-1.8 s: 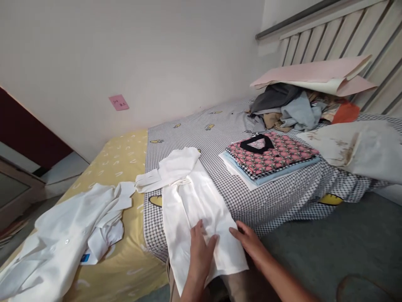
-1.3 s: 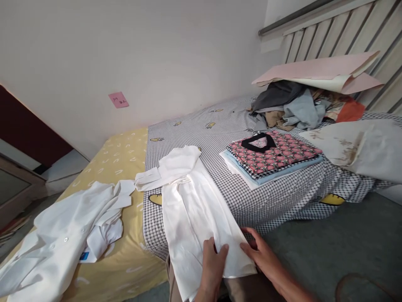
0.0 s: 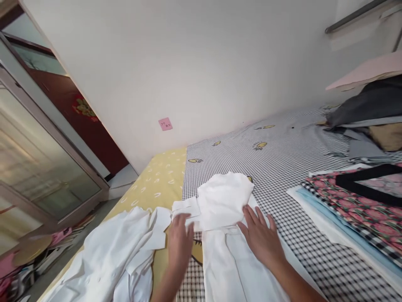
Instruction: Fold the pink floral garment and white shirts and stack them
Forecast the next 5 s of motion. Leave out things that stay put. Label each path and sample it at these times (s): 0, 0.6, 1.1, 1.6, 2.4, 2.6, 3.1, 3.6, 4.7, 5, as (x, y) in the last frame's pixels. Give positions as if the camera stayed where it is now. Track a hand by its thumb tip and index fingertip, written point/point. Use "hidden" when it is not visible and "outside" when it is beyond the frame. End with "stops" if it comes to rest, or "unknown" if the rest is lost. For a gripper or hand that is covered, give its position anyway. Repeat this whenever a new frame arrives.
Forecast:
white long-sleeved shirt: (229, 235) (227, 223) (225, 231) (234, 241) (234, 247) (234, 243) (237, 238) (232, 237) (236, 245) (236, 243)
left hand: (193, 226)/(194, 220) (172, 192)/(168, 197) (163, 228)/(160, 234) (188, 258)/(191, 259) (197, 215)/(200, 213) (193, 219)/(196, 218) (202, 204)/(204, 211) (193, 205)/(195, 205) (191, 266)/(189, 247) (193, 266)/(190, 246)
right hand: (239, 223)/(242, 208) (239, 218)/(239, 204) (241, 216)/(240, 204) (250, 213)/(245, 203) (254, 217)/(247, 213) (253, 217)/(248, 209) (251, 217)/(248, 210) (251, 216)/(247, 213) (244, 210)/(241, 205) (233, 192)/(231, 190)

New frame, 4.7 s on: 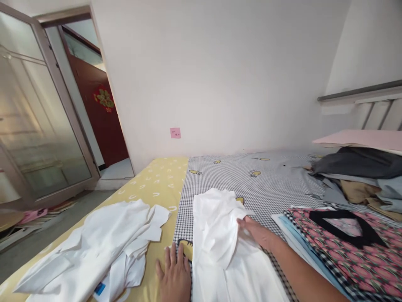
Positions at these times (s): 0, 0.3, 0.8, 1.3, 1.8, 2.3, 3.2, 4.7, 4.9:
white long-sleeved shirt: (223, 250) (223, 249) (229, 262) (235, 277) (236, 283) outside (239, 287) (227, 251) (227, 252)
left hand: (181, 260)/(181, 244) (183, 261)/(182, 244) (184, 259)/(182, 243) outside outside outside outside (199, 250)/(193, 245) (202, 249)/(196, 249)
right hand: (236, 219)/(233, 216) (229, 203)/(227, 202) (252, 223)/(249, 217) outside outside outside outside (254, 254)/(252, 249) (258, 255)/(256, 249)

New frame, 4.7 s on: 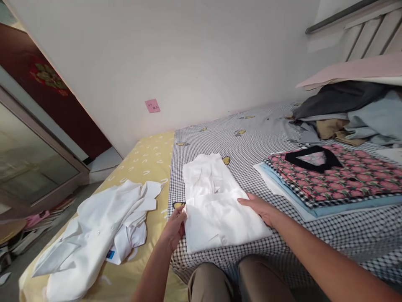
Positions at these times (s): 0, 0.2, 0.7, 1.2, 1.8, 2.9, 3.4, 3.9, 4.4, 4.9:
left hand: (189, 210)/(185, 207) (192, 208)/(188, 209) (189, 209)/(185, 197) (194, 209)/(198, 211) (187, 206)/(189, 206) (200, 203)/(200, 214) (209, 218)/(218, 213) (208, 217)/(214, 213) (203, 214)/(214, 206) (172, 225)/(181, 213)
right hand: (236, 201)/(235, 198) (240, 200)/(239, 196) (222, 211)/(216, 201) (221, 208)/(217, 199) (225, 204)/(223, 203) (225, 200)/(223, 202) (230, 196)/(227, 198) (231, 194)/(224, 195) (232, 196)/(223, 194) (243, 203)/(231, 196)

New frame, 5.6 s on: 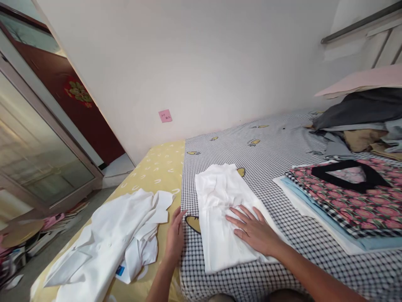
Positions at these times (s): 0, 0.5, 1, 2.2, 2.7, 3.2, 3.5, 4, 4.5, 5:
white long-sleeved shirt: (226, 218) (225, 216) (232, 216) (234, 214) (234, 214) (234, 214) (233, 214) (227, 204) (235, 241) (229, 231)
left hand: (181, 221)/(188, 211) (207, 230)/(212, 218) (210, 229)/(214, 217) (193, 253)/(206, 238) (213, 276)/(205, 231) (200, 236)/(202, 212) (207, 226)/(219, 217) unknown
right hand: (233, 230)/(226, 218) (232, 229)/(225, 216) (260, 203)/(247, 194) (266, 224)/(249, 217) (268, 226)/(251, 217) (265, 221)/(249, 215) (262, 221)/(247, 214) (258, 217)/(249, 211) (267, 230)/(261, 235) (246, 206)/(244, 198)

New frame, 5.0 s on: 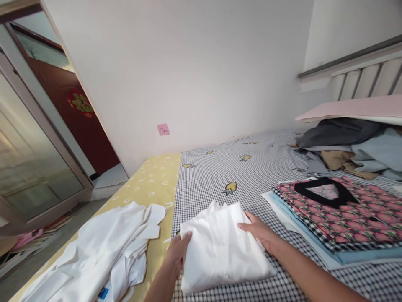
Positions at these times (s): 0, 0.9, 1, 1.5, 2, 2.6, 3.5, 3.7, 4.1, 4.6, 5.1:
white long-sleeved shirt: (221, 247) (219, 242) (219, 243) (222, 241) (221, 244) (222, 242) (220, 238) (220, 239) (220, 241) stops
left hand: (194, 230)/(194, 232) (194, 227)/(192, 229) (194, 227)/(192, 230) (192, 227)/(192, 232) (196, 228)/(194, 232) (196, 219)/(196, 206) (219, 236)/(213, 221) (218, 236)/(213, 220) (219, 236)/(213, 221) stops
right hand: (238, 220)/(236, 212) (240, 228)/(243, 227) (241, 236)/(243, 230) (250, 225)/(247, 208) (226, 229)/(225, 218) (226, 230)/(224, 218) (253, 228)/(252, 230) (248, 229)/(252, 232) (244, 223)/(246, 222) (247, 218)/(247, 207) (222, 227)/(217, 215)

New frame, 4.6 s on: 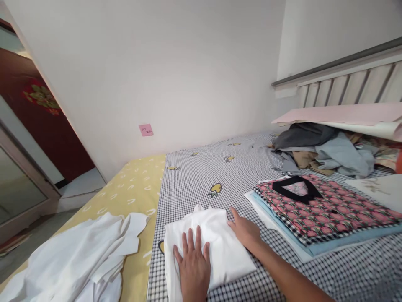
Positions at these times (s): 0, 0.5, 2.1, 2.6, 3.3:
white long-sleeved shirt: (207, 250) (204, 251) (201, 241) (206, 249) (205, 248)
right hand: (231, 221)/(231, 209) (206, 233)/(202, 221) (225, 209)/(224, 207) (213, 233)/(207, 220) (213, 241)/(208, 227)

